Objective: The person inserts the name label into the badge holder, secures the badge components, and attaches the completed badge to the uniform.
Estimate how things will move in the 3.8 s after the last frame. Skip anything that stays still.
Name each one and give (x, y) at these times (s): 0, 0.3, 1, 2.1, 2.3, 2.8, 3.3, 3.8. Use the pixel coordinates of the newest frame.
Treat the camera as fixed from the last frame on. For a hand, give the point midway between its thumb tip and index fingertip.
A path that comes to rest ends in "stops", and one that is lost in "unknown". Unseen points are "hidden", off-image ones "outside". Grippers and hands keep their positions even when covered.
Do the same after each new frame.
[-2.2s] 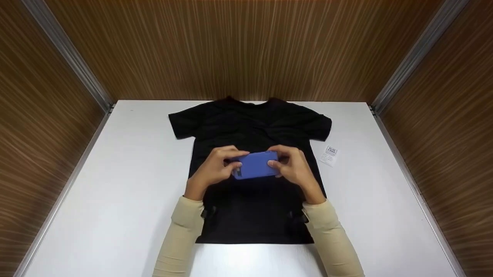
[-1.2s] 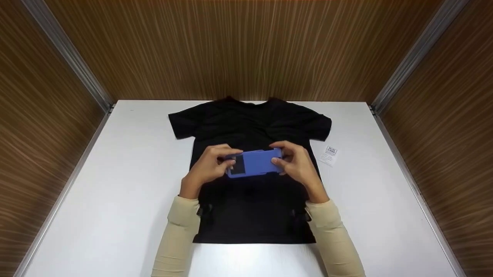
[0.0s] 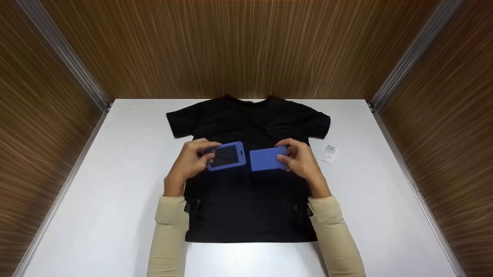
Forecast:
blue badge holder back cover: (268, 158) (265, 163) (262, 171) stops
right hand: (281, 150) (275, 155) (273, 164) (276, 167) (278, 166) (288, 159) (309, 150) (329, 140)

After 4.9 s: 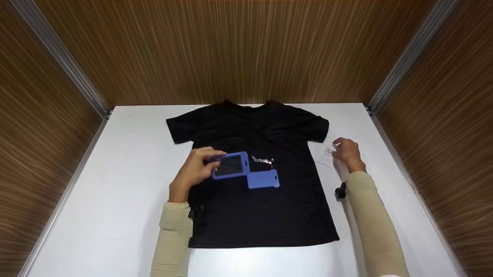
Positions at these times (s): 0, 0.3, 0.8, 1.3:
white printed name label: (327, 156) (327, 156) (328, 155) (325, 146)

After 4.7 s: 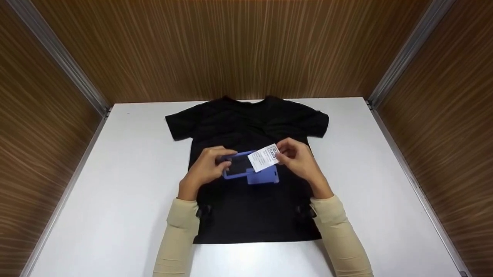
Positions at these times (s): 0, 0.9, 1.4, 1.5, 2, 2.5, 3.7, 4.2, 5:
white printed name label: (264, 158) (260, 160) (258, 160) (257, 159) (254, 162) (252, 161) (242, 163) stops
right hand: (280, 151) (277, 153) (275, 154) (275, 154) (271, 156) (269, 157) (270, 155) (276, 165) (276, 171)

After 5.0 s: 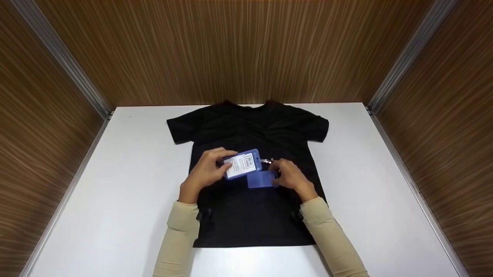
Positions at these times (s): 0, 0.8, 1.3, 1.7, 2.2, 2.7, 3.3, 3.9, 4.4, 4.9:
blue badge holder back cover: (263, 178) (263, 178) (265, 178) (265, 177) (270, 169) (278, 148) (266, 159) stops
right hand: (276, 175) (277, 176) (278, 174) (278, 171) (281, 161) (292, 140) (279, 148) stops

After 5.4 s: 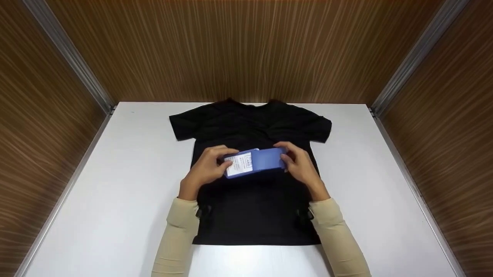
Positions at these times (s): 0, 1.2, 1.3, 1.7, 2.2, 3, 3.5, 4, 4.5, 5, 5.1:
blue badge holder frame: (243, 164) (245, 166) (245, 166) (247, 167) (252, 167) stops
blue badge holder back cover: (270, 159) (266, 162) (265, 163) (264, 164) (260, 167) (260, 165) (259, 166) (256, 168) stops
left hand: (239, 156) (241, 158) (242, 158) (244, 159) (249, 161) (246, 156) (244, 158) (246, 160) (249, 161) stops
right hand: (282, 150) (279, 152) (278, 153) (276, 153) (271, 155) (273, 154) (273, 157) (270, 160) (274, 160) (270, 162) (269, 163)

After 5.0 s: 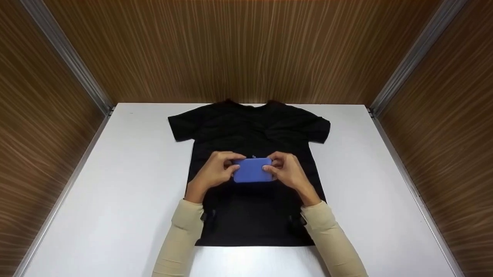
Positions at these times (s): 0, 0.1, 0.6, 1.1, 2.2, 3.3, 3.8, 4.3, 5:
blue badge holder frame: (253, 170) (252, 170) (251, 169) (239, 164) (238, 165) (241, 165) (243, 166) (249, 176) (250, 179)
blue badge holder back cover: (253, 170) (252, 170) (252, 169) (240, 164) (239, 165) (242, 165) (243, 166) (249, 177) (251, 180)
metal badge clip with strap: hidden hidden hidden (264, 161) (265, 162) (264, 164) (261, 165) (256, 169) (257, 169)
left hand: (247, 161) (251, 162) (260, 167) (248, 164) (248, 163) (251, 163) (254, 165) (257, 165) (259, 171)

